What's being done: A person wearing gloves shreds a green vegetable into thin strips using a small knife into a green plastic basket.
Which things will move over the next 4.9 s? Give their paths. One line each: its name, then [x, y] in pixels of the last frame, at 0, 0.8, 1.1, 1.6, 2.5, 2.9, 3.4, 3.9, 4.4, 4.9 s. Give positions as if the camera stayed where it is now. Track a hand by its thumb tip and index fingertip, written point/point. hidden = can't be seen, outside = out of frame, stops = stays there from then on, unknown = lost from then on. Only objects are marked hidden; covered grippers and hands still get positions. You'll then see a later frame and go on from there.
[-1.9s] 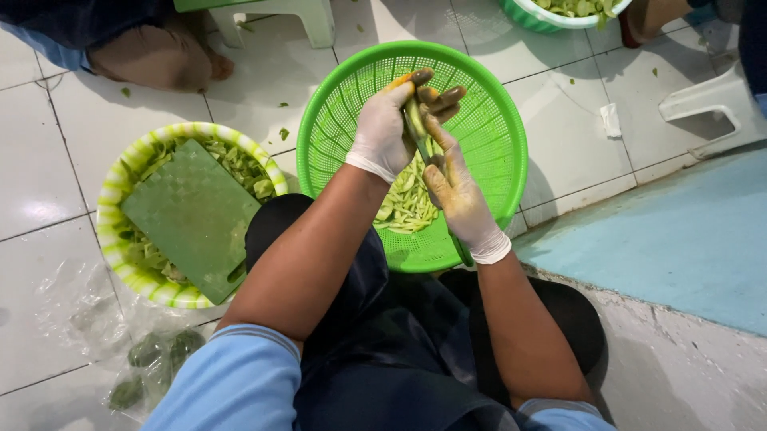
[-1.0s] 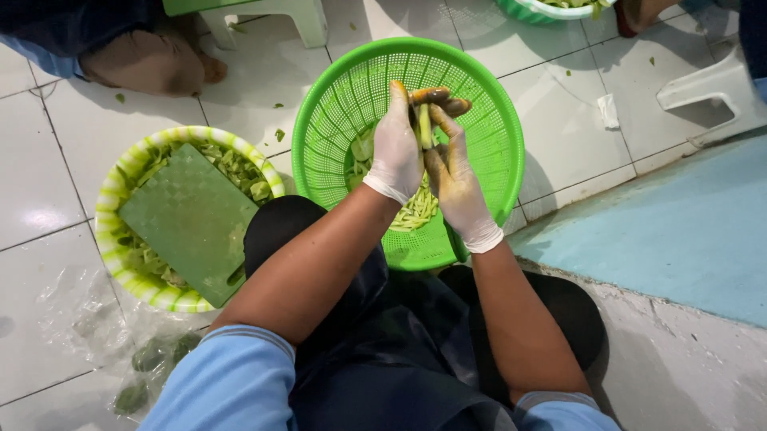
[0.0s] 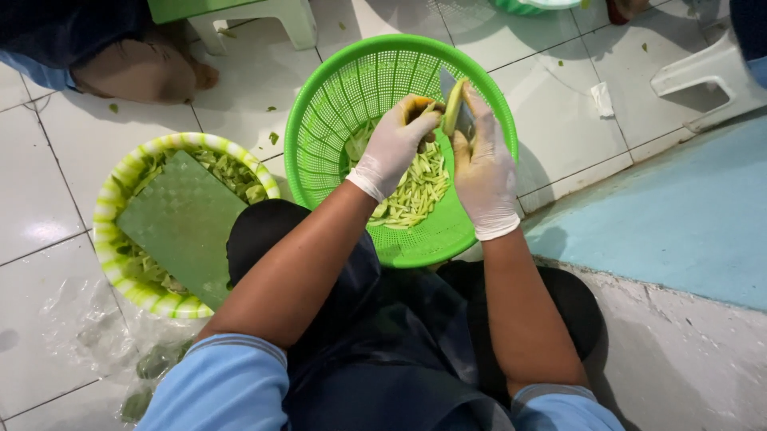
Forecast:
small green-handled knife: [461, 150] [452, 169] [450, 164] [452, 169] [454, 169] [439, 158] [441, 159] [454, 163] [438, 159] [446, 154]
slim green vegetable wedge: [451, 108] [435, 95] [435, 91] [431, 101] [439, 125] [422, 90] [427, 92] [428, 104] [423, 96] [440, 119]
left hand: [439, 119]/[442, 108] [431, 114]/[433, 85] [430, 114]/[439, 81] [433, 112]/[435, 98] [445, 144]/[453, 114] [414, 107]/[426, 74] [426, 106]/[430, 85] [427, 115]/[429, 88] [425, 101]/[425, 83] [446, 126]/[445, 107]
right hand: [457, 132]/[468, 93] [449, 136]/[450, 98] [439, 138]/[446, 95] [448, 128]/[451, 91] [455, 123]/[452, 98] [430, 144]/[435, 95] [433, 142]/[440, 92] [451, 131]/[457, 92] [431, 145]/[435, 100] [442, 141]/[449, 125]

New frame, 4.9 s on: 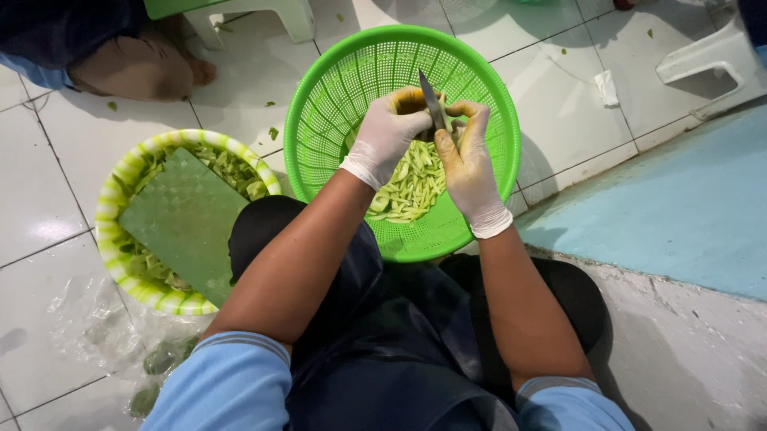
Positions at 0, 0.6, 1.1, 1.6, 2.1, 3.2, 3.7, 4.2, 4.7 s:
small green-handled knife: [447, 146] [448, 165] [451, 161] [450, 159] [460, 163] [498, 129] [497, 118] [474, 138] [468, 146]
slim green vegetable wedge: [441, 110] [424, 91] [430, 85] [433, 92] hidden hidden hidden hidden hidden
left hand: [447, 117]/[446, 98] [425, 95]/[432, 82] [431, 93]/[430, 83] [434, 98]/[434, 91] [429, 98]/[431, 98] [402, 191]/[396, 184] [414, 165]/[413, 166] [454, 64]/[461, 55] [450, 73]/[452, 59]
right hand: [443, 132]/[450, 116] [440, 134]/[436, 95] [451, 128]/[441, 91] [450, 127]/[440, 101] [456, 126]/[453, 104] [498, 93]/[491, 75] [498, 96]/[493, 75] [479, 109]/[472, 74] [470, 123]/[461, 84]

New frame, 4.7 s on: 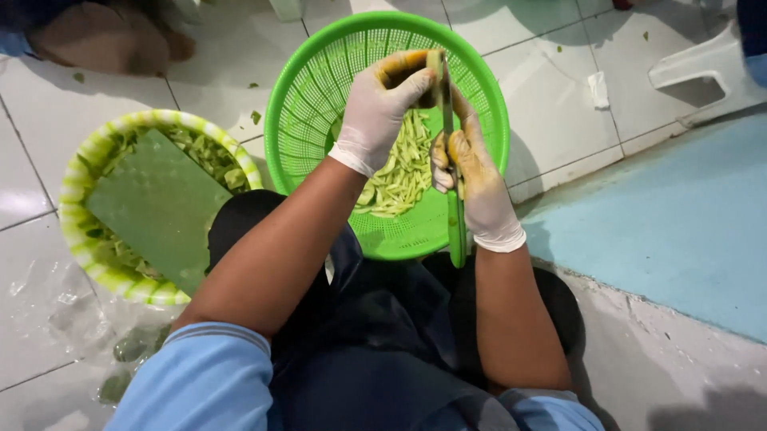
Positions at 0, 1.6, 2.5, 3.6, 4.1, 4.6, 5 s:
small green-handled knife: [452, 158] [479, 152] [470, 105] [414, 155] [413, 132] [423, 138] [421, 139]
large peeled green vegetable chunk: hidden hidden [346, 145] [382, 63] [384, 56] [401, 64] [404, 71]
right hand: [455, 134]/[448, 87] [473, 117]/[467, 93] [465, 88]/[465, 72] [403, 128]/[400, 79] [405, 123]/[403, 78] [418, 118]/[420, 106] [418, 114]/[423, 109]

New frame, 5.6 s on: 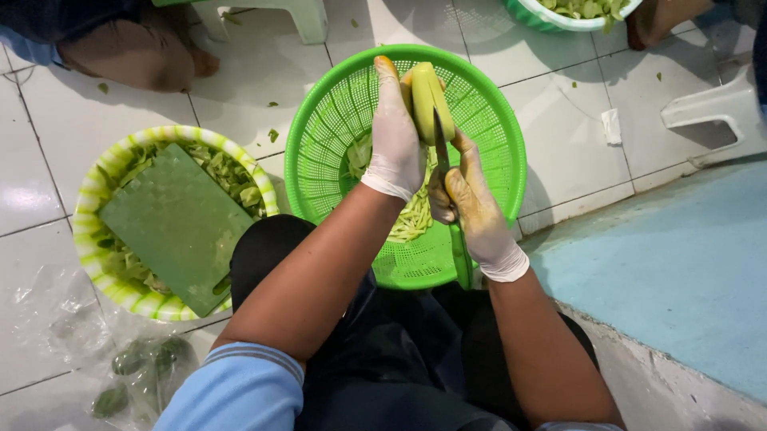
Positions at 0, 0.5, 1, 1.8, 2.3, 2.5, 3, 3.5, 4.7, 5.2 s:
small green-handled knife: [451, 195] [445, 190] [453, 189] [474, 179] [459, 183] [470, 179] [456, 183] [484, 169] [467, 170] [453, 175]
large peeled green vegetable chunk: [430, 104] [433, 114] [452, 127] [441, 110] [441, 113] [458, 137] [436, 109] [467, 156] [445, 120] [439, 110]
left hand: [376, 60]/[439, 85] [378, 78]/[443, 102] [402, 93]/[460, 121] [435, 75]/[436, 92] [426, 75]/[443, 75] [449, 96]/[450, 125] [420, 74]/[432, 96] [450, 102]/[457, 133] [433, 85]/[444, 110] [422, 78]/[426, 100]
right hand: [449, 173]/[441, 128] [443, 169]/[444, 140] [454, 163]/[455, 136] [469, 172]/[474, 122] [448, 175]/[460, 135] [466, 160]/[468, 135] [448, 175]/[463, 123] [480, 139]/[469, 120] [462, 161]/[466, 120] [448, 171]/[466, 118]

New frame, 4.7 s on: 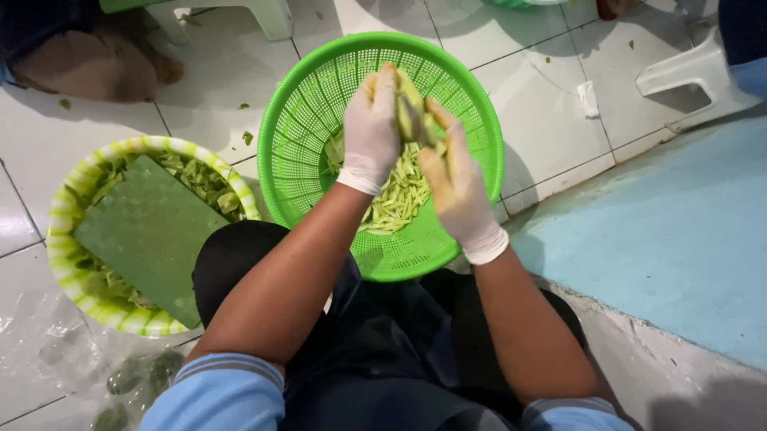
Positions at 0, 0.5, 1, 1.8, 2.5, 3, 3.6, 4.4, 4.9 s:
small green-handled knife: [431, 156] [418, 162] [438, 154] [434, 160] [428, 157] [433, 160] [462, 148] [449, 145] [431, 160]
large peeled green vegetable chunk: [407, 105] [401, 96] [412, 100] [404, 100] [419, 109] [396, 95] [430, 141] [438, 136] [412, 97]
left hand: [391, 70]/[407, 95] [379, 64]/[386, 87] [401, 71]/[412, 89] [384, 67]/[394, 85] [402, 78]/[410, 96] [369, 61]/[384, 72] [425, 97]/[432, 118] [434, 108]/[449, 119] [401, 73]/[412, 86]
right hand: [425, 146]/[427, 104] [413, 158]/[426, 102] [437, 138]/[430, 104] [425, 153]/[437, 95] [425, 149]/[439, 98] [420, 156]/[427, 101] [454, 122]/[448, 119] [441, 125]/[450, 90] [427, 139]/[440, 85]

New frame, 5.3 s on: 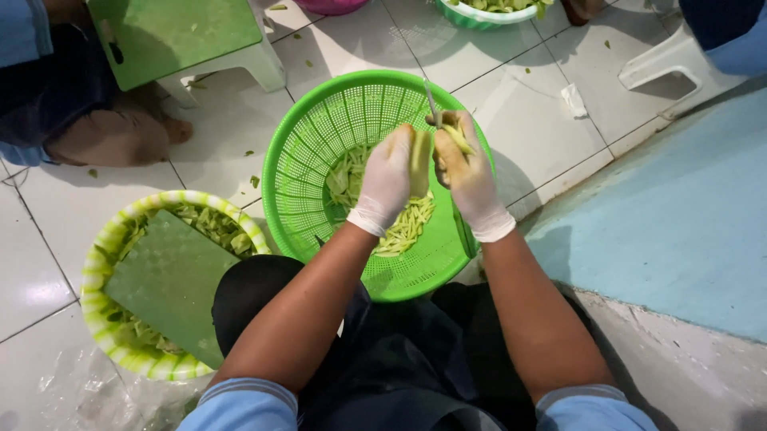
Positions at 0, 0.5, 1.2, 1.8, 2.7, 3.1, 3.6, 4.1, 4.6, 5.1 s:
small green-handled knife: [447, 162] [397, 190] [431, 160] [409, 175] [420, 166] [412, 179] [434, 164] [425, 162] [410, 179] [428, 164]
large peeled green vegetable chunk: [419, 159] [377, 123] [415, 152] [397, 131] [411, 164] [398, 128] [414, 153] [410, 170] [393, 129] [417, 165]
left hand: [409, 127]/[425, 139] [357, 93]/[373, 109] [410, 122]/[421, 129] [384, 108]/[405, 122] [404, 131]/[420, 140] [387, 113]/[402, 124] [414, 134]/[425, 153] [409, 126]/[425, 153] [386, 109]/[400, 134] [410, 135]/[429, 155]
right hand: [437, 135]/[429, 125] [391, 185]/[396, 135] [419, 140]/[416, 114] [400, 162]/[409, 119] [408, 151]/[411, 127] [401, 165]/[404, 120] [418, 144]/[414, 133] [414, 150]/[417, 128] [399, 176]/[402, 130] [419, 148]/[417, 130]

